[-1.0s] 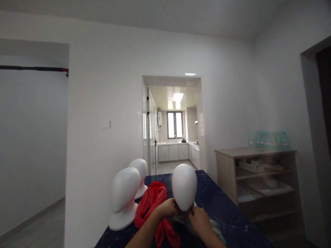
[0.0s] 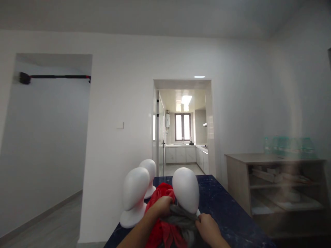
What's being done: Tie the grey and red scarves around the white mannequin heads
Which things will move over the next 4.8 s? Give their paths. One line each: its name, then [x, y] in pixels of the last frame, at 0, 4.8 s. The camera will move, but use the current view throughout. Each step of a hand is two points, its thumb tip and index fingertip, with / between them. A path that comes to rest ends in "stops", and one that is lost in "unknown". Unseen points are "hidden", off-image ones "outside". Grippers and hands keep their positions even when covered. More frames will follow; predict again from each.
grey scarf: [184, 220] [207, 174]
white mannequin head: [186, 193] [206, 162]
right hand: [199, 222]/[197, 225] [204, 171]/[211, 166]

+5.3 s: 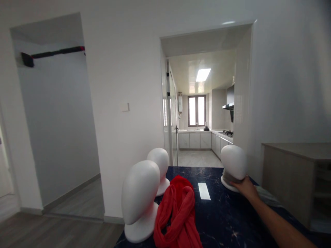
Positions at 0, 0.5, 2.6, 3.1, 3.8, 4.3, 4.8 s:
grey scarf: [238, 176] [240, 184] stops
coral red scarf: [177, 218] [177, 218] hidden hidden outside outside hidden
white mannequin head: [141, 198] [141, 198] [141, 198] [171, 202] [214, 207] [211, 208] [233, 239]

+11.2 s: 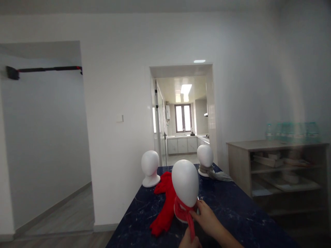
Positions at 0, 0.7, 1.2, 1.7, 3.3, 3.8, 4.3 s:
coral red scarf: [187, 214] [187, 212] [193, 212] [198, 211] [245, 169] [229, 176] [216, 183]
white mannequin head: [185, 187] [185, 187] [185, 187] [185, 187] [249, 153] [231, 162] [216, 169]
left hand: [200, 237]/[196, 223] [185, 228]/[175, 201] [188, 223]/[175, 194] [187, 223]/[176, 195] [187, 219]/[189, 215] [187, 225]/[190, 218] [187, 225]/[189, 218]
right hand: [192, 211]/[190, 207] [187, 220]/[185, 211] [205, 220]/[208, 228] [226, 221]/[225, 218] [245, 168]/[252, 161] unknown

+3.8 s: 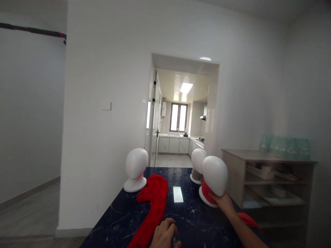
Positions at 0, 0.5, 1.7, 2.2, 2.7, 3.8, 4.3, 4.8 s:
coral red scarf: [227, 189] [210, 194] [223, 202] stops
deep red scarf: [155, 207] [155, 207] [177, 231] [189, 225] [239, 231] [198, 218] [198, 218] [226, 214]
white mannequin head: [230, 173] [212, 178] stops
white mannequin head: [136, 168] [136, 168] [136, 168] [136, 168] [136, 168] hidden [136, 167] [175, 196]

